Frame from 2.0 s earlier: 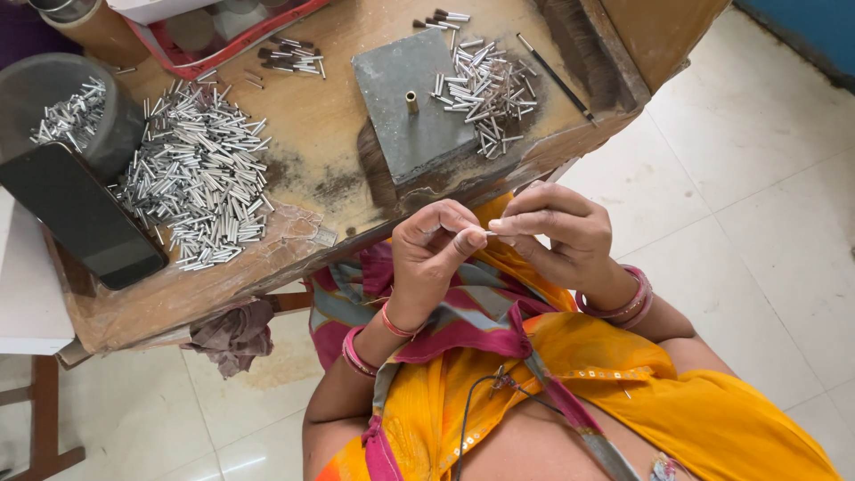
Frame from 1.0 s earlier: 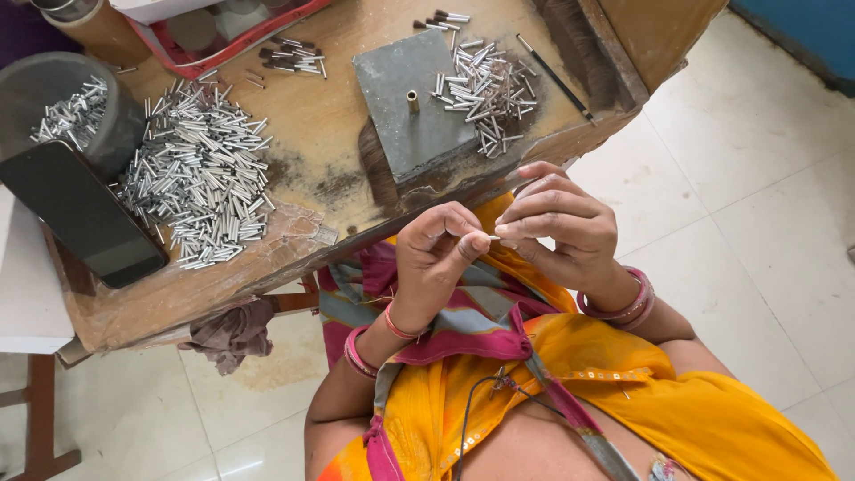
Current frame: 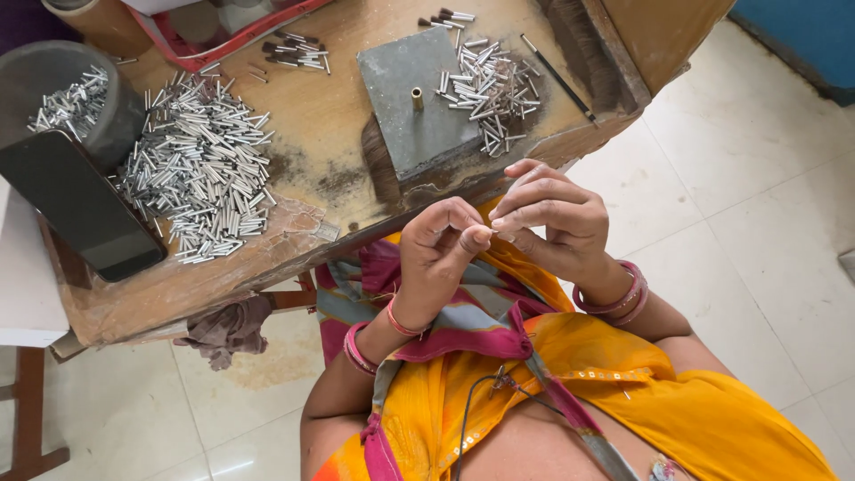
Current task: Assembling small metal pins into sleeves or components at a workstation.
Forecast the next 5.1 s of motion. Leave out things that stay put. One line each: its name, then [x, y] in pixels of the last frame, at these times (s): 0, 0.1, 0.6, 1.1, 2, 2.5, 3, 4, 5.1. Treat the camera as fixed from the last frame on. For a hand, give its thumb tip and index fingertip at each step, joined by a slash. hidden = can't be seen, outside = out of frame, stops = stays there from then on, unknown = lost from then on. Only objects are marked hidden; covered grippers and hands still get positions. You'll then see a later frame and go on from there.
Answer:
tuft of brown bristles: hidden hidden hidden hidden hidden hidden hidden [404, 170] [434, 201]
left hand: [485, 231]/[477, 238] [484, 231]/[479, 234] [491, 238]/[478, 239] [462, 193]/[457, 204] [341, 92]/[346, 85] [290, 92]/[325, 77] [322, 109]/[318, 107] [396, 202]/[395, 153] [329, 175]/[330, 159]
right hand: [497, 233]/[501, 225] [495, 234]/[498, 224] [506, 233]/[493, 226] [467, 195]/[468, 185] [389, 191]/[385, 174] [354, 172]/[343, 159] [358, 148]/[352, 135] [417, 165]/[418, 168] [439, 200]/[440, 194]

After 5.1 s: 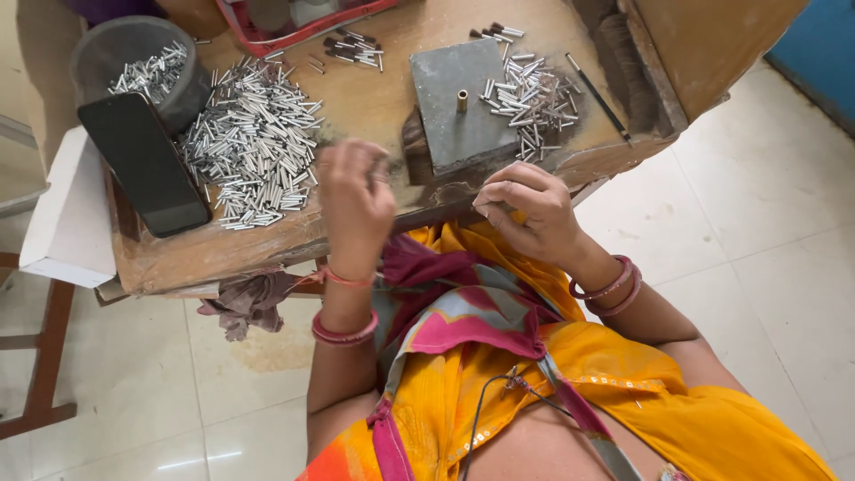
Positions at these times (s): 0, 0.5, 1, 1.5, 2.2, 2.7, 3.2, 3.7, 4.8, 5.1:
small silver metal sleeve: hidden hidden hidden [496, 189] [516, 216] [522, 210] [524, 216] [526, 223] [533, 230] [534, 233]
tuft of brown bristles: [478, 206] [484, 205] [488, 207] [501, 192] [520, 218] [532, 212] [531, 216] [538, 224] hidden hidden
left hand: [379, 173]/[382, 159] [312, 147]/[313, 144] [393, 161]/[393, 155] [492, 192]/[493, 181] [498, 223]/[512, 208] [512, 217]/[502, 214] [520, 222]/[505, 219] [519, 227]/[510, 223] [525, 234]/[513, 229] [524, 235]/[516, 238]
right hand: [483, 206]/[485, 200] [487, 207]/[492, 196] [489, 210]/[493, 204] [518, 184]/[509, 185] [528, 219]/[512, 211] [553, 216]/[544, 208] [539, 218]/[540, 212] [537, 230]/[537, 186] [542, 230]/[547, 221] [543, 237]/[550, 215]

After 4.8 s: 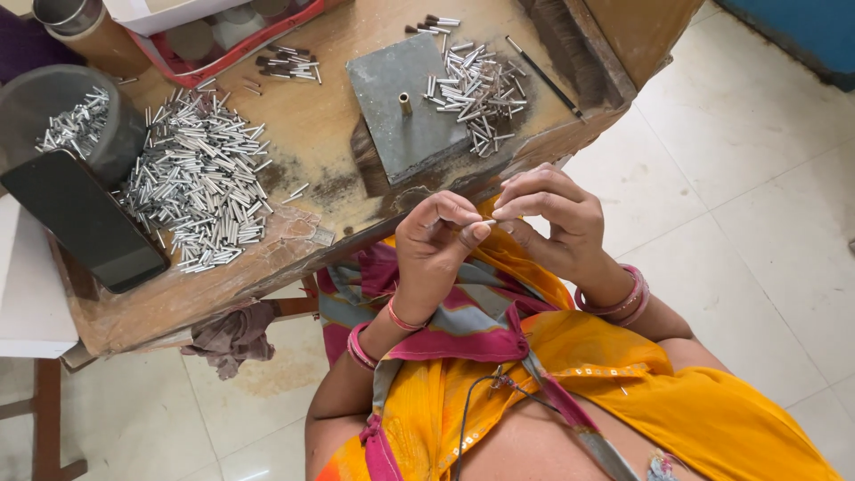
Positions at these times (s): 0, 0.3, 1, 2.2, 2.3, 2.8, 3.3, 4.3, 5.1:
small silver metal sleeve: [490, 222] [493, 224] [497, 231] [478, 233] [480, 237] hidden hidden hidden hidden
left hand: [484, 227]/[470, 224] [484, 227]/[476, 231] [494, 235]/[478, 234] [485, 239]/[468, 240] [490, 246]/[474, 244] [453, 208]/[446, 219] [367, 133]/[366, 131] [291, 97]/[330, 89] [363, 150]/[356, 144]
right hand: [499, 221]/[501, 212] [500, 229]/[502, 205] [502, 231]/[506, 223] [497, 241]/[487, 231] [499, 244]/[491, 237] [467, 212]/[460, 198] [490, 101]/[490, 87] [370, 150]/[362, 139] [368, 145]/[369, 136]

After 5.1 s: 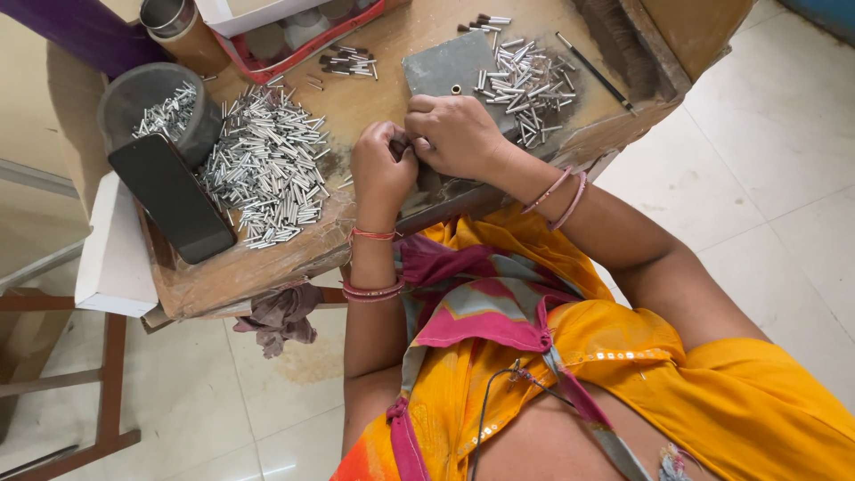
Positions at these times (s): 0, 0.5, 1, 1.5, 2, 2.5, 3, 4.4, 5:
brass tube: [456, 91] [456, 91] [456, 91] [462, 105] [467, 127] [475, 128] [471, 128] hidden [469, 130]
tuft of brown bristles: [399, 147] [464, 167] [492, 185] [515, 157] [508, 139] [473, 120] [473, 122] hidden [491, 153]
left hand: [410, 148]/[404, 143] [459, 186]/[455, 145] [476, 180]/[470, 179] [467, 123]/[459, 99] [472, 138]/[457, 129] [477, 140]/[465, 131] [474, 140]/[464, 130] [468, 145]/[459, 131] [496, 156]/[488, 153]
right hand: [416, 143]/[417, 135] [473, 166]/[472, 168] [500, 199]/[497, 172] [518, 152]/[517, 147] [511, 134]/[509, 132] [482, 122]/[476, 110] [482, 118]/[477, 105] [461, 130]/[457, 108] [504, 142]/[501, 144]

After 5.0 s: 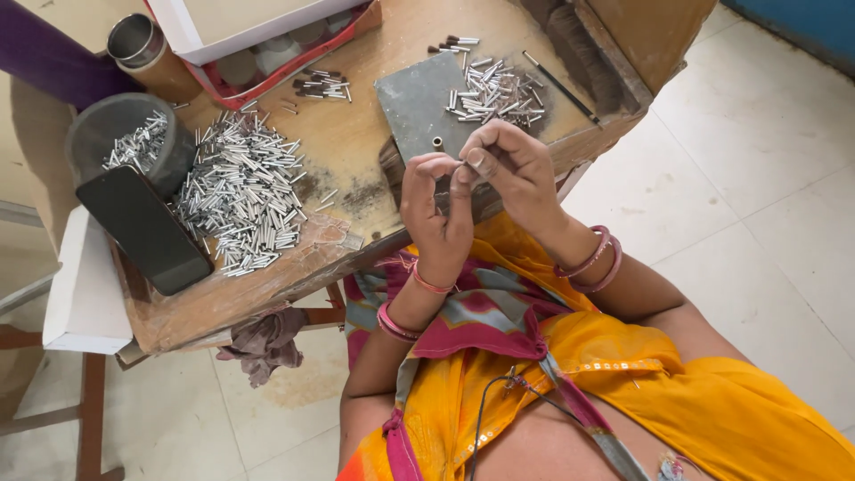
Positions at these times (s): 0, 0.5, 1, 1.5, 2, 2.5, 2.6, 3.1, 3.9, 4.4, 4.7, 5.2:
small silver metal sleeve: hidden hidden hidden hidden [458, 197] [499, 200] [499, 201] [502, 202] [507, 205] [508, 209] stops
tuft of brown bristles: [461, 164] [479, 187] [479, 208] [489, 208] [495, 208] [503, 204] [499, 204] [503, 210] hidden hidden hidden hidden
left hand: [465, 167]/[457, 164] [462, 188]/[458, 194] [473, 214]/[475, 213] [328, 203]/[325, 197] [443, 203]/[452, 191] [488, 208]/[493, 195] [487, 211]/[492, 200] [491, 219]/[498, 205] [504, 212]/[490, 211] [506, 216]/[493, 214] [502, 213]/[495, 210] [505, 214]/[501, 217]
right hand: [473, 153]/[471, 155] [491, 225]/[484, 206] [493, 214]/[489, 204] [490, 206]/[488, 200] [500, 207]/[499, 202] [513, 194]/[504, 200] [510, 197]/[504, 199] [520, 214]/[506, 205] [522, 206]/[519, 200] stops

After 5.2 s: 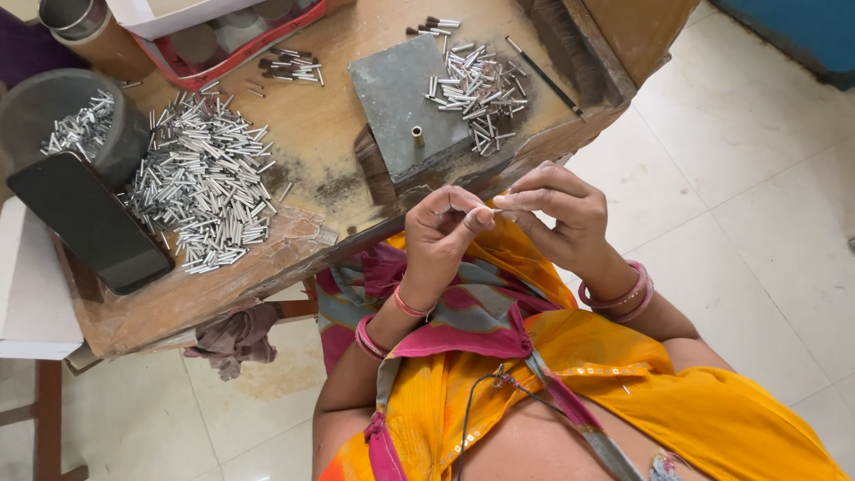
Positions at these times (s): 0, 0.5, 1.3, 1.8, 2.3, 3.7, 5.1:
small silver metal sleeve: [496, 211] [498, 213] [506, 220] [508, 221] [498, 218] [514, 239] hidden
left hand: [487, 211]/[483, 215] [492, 217]/[483, 212] [502, 224]/[492, 220] [497, 222]/[492, 231] [494, 221]/[484, 222] [514, 244]/[500, 246] [364, 147]/[359, 143]
right hand: [507, 210]/[501, 196] [505, 213]/[510, 206] [509, 222]/[513, 213] [515, 221]/[519, 213] [505, 217]/[507, 211] [524, 238]/[518, 232] [428, 207]/[424, 198]

